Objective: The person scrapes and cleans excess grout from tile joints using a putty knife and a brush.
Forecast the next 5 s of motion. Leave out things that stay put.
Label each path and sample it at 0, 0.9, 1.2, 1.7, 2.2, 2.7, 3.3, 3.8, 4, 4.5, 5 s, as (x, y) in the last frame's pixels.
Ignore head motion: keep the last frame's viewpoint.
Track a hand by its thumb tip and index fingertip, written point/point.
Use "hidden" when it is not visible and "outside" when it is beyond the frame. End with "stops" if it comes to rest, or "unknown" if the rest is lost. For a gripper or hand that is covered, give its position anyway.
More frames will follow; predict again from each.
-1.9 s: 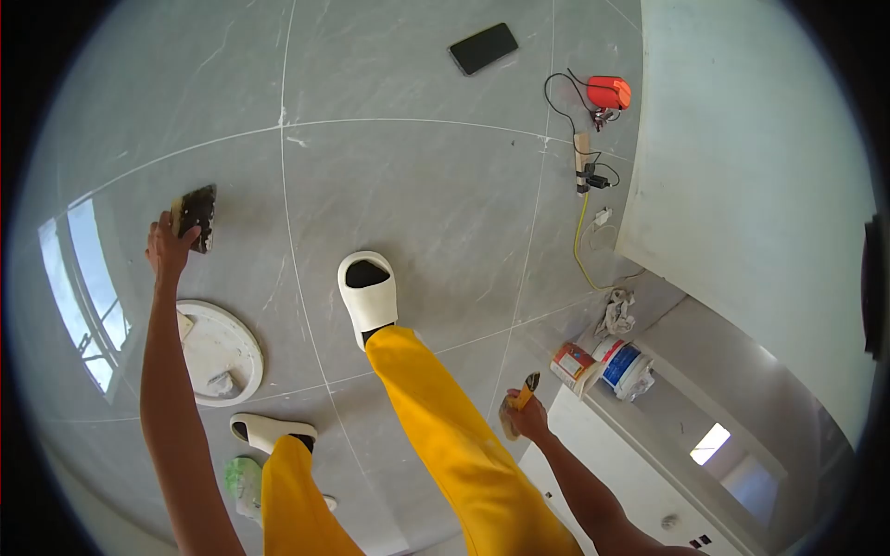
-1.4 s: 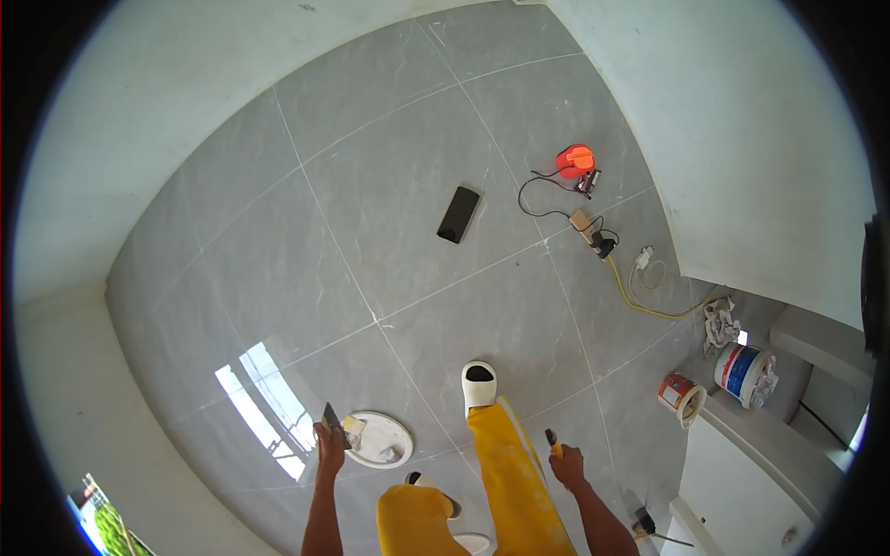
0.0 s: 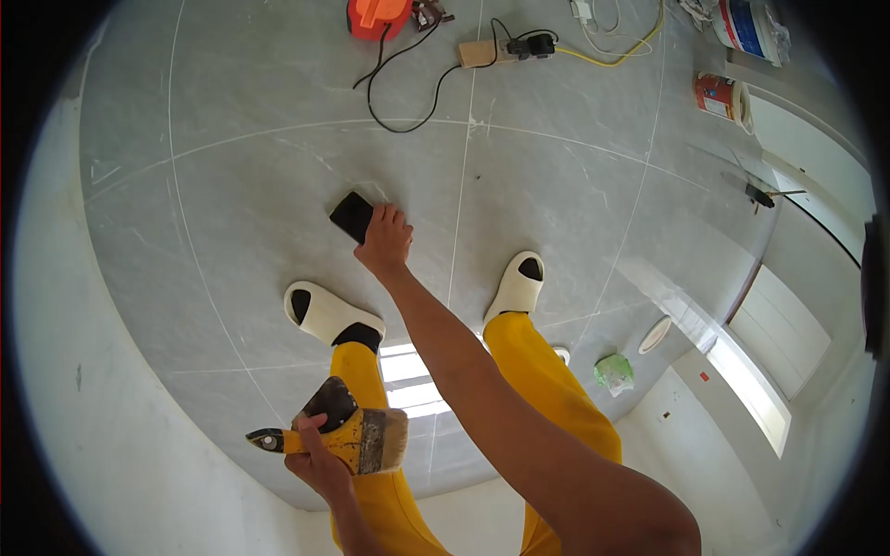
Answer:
wide putty knife with wooden grip: (331, 404) (350, 213) (191, 177) (77, 162) (95, 342) (120, 300) hidden outside (121, 88) (171, 210) (173, 216)
yellow-handled paint brush: (341, 441) (326, 219) (344, 106) (260, 102) (114, 39) (234, 266) (277, 256) stops
black smartphone: (359, 220) (602, 125) (609, 129) (609, 129) (609, 129) (609, 129) (609, 129) (609, 129) hidden hidden hidden
left hand: (300, 418)/(323, 418) (358, 238)/(341, 239) (224, 170)/(247, 160) (74, 173)/(76, 164) (93, 346)/(85, 346) (109, 301)/(117, 294) (153, 254)/(146, 245) (252, 254)/(246, 248) (197, 226)/(202, 224) (177, 234)/(187, 230) (182, 254)/(194, 246)
right hand: (365, 245)/(382, 211) (590, 144)/(594, 110) (300, 260)/(290, 174) (166, 190)/(182, 143) unknown

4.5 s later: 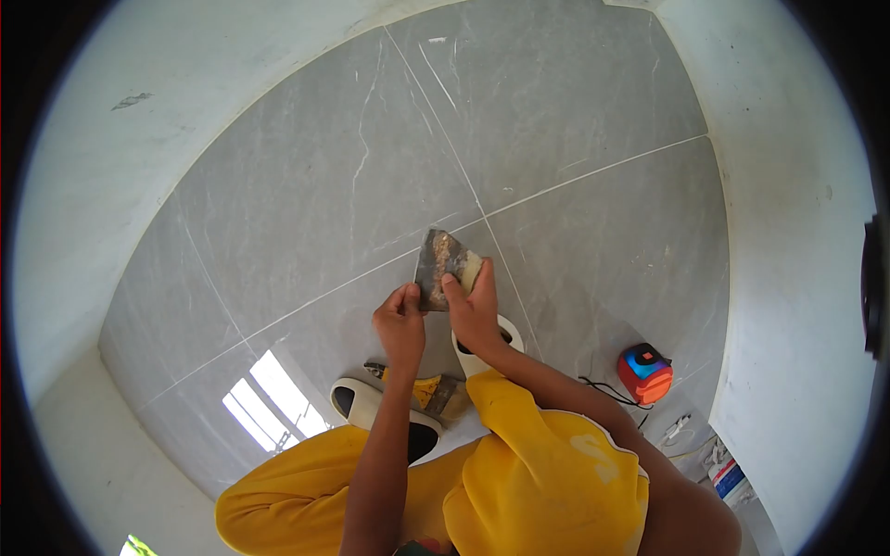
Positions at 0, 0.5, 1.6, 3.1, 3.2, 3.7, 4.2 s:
wide putty knife with wooden grip: (445, 270) (438, 275) (428, 280) (435, 300) (433, 302) (433, 312) (442, 284)
left hand: (415, 284)/(416, 284) (392, 297)/(404, 306) (396, 294)/(403, 302) (405, 295)/(406, 308) (391, 293)/(399, 306) (392, 284)/(394, 309) (424, 299)/(425, 315)
right hand: (448, 275)/(463, 266) (444, 273)/(454, 262) (432, 282)/(438, 262) (437, 303)/(439, 282) (436, 304)/(438, 282) (435, 310)/(435, 288) (444, 284)/(447, 265)

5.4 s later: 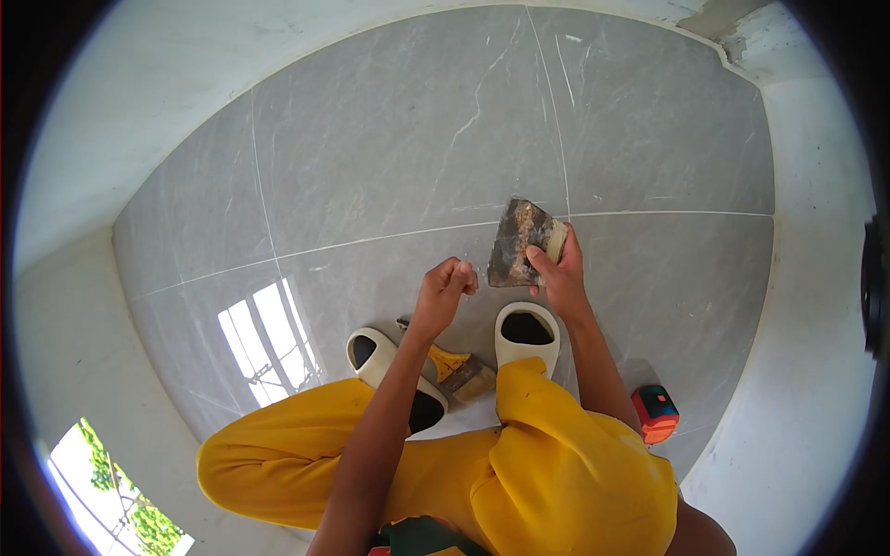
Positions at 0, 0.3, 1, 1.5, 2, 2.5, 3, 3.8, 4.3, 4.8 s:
wide putty knife with wooden grip: (524, 243) (522, 243) (508, 250) (510, 250) (721, 215) (645, 206) (635, 230) (581, 290) (572, 288) (559, 268)
left hand: (471, 264)/(472, 283) (468, 266)/(468, 286) (468, 264)/(468, 278) (470, 259)/(475, 275) (396, 230)/(399, 209) (404, 224)/(404, 207) (420, 233)/(424, 222) (556, 284)/(553, 274) (539, 276)/(514, 283) (548, 294)/(545, 290)
right hand: (530, 246)/(540, 233) (527, 245)/(537, 231) (513, 254)/(524, 239) (519, 256)/(527, 236) (728, 215)/(734, 207) (654, 210)/(665, 203) (631, 245)/(632, 217) (584, 303)/(585, 287) (586, 284)/(583, 271) (571, 273)/(575, 260)

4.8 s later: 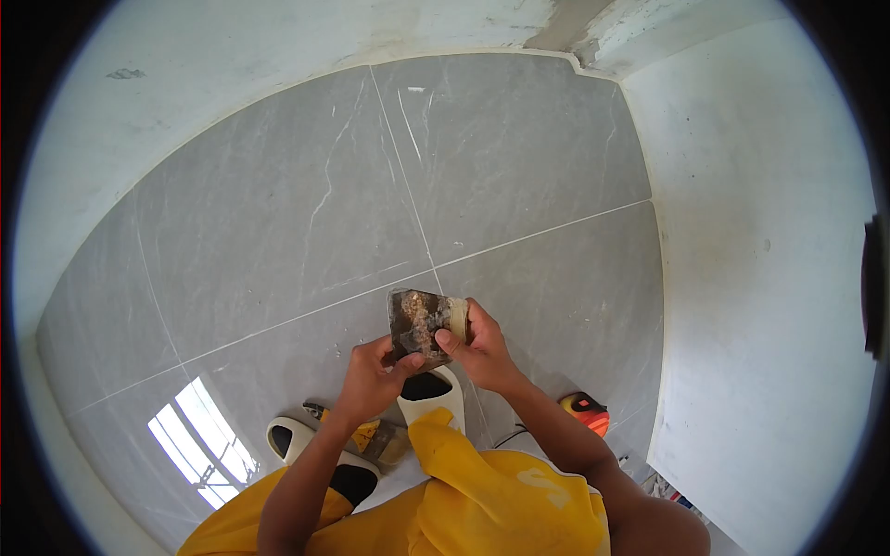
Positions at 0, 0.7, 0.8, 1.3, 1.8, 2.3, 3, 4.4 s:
wide putty knife with wooden grip: (426, 327) (580, 174) (606, 148) (485, 80) (410, 82) (424, 126) (481, 79) (291, 396)
left hand: (421, 354)/(419, 350) (294, 347)/(292, 342) (253, 358)/(232, 368) (171, 461)/(171, 463) (159, 459)/(161, 456) (153, 456)/(155, 464) (143, 467)/(138, 453) (267, 405)/(272, 390)
right hand: (437, 330)/(440, 315) (584, 175)/(597, 160) (611, 146)/(624, 139) (491, 71)/(498, 48) (416, 67)/(401, 47) (430, 117)/(412, 98) (486, 68)/(491, 47) (306, 394)/(309, 368)

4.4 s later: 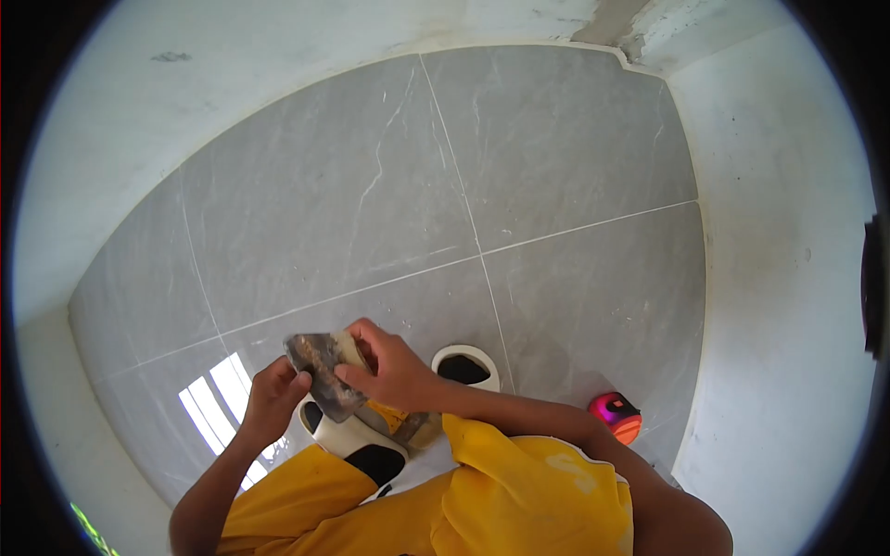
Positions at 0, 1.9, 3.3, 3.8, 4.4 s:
wide putty knife with wooden grip: (328, 370) hidden (177, 425) (172, 447) (192, 436)
yellow-handled paint brush: (391, 416) (391, 416) (374, 257) (369, 117) (391, 411)

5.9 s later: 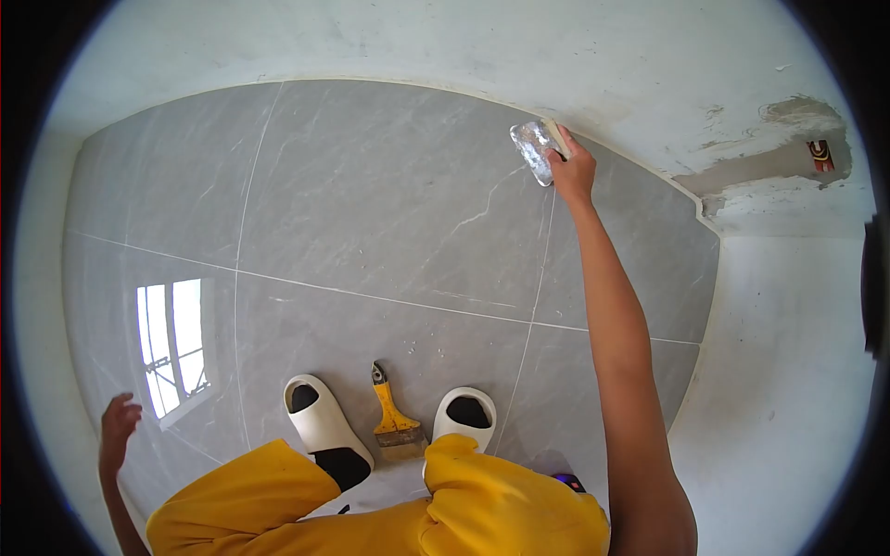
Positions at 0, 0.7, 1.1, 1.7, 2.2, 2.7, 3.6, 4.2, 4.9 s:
wide putty knife with wooden grip: (540, 149) (580, 432) (251, 339) (114, 399) (158, 252) (202, 203) (232, 241) (276, 287) (330, 306)
left hand: (131, 412)/(132, 397) (131, 545)/(119, 507) (208, 421)/(210, 356) (110, 394)/(122, 373) (155, 240)/(155, 242) (193, 199)/(212, 207) (163, 278)/(168, 285) (182, 276)/(189, 274) (181, 261)/(189, 259)
right hand: (555, 148)/(566, 123) (587, 441)/(564, 422) (264, 353)/(265, 341) (397, 414)/(397, 389) (358, 322)/(361, 297) (197, 226)/(207, 189) (230, 240)/(237, 234) (275, 272)/(286, 275) (327, 304)/(340, 310)

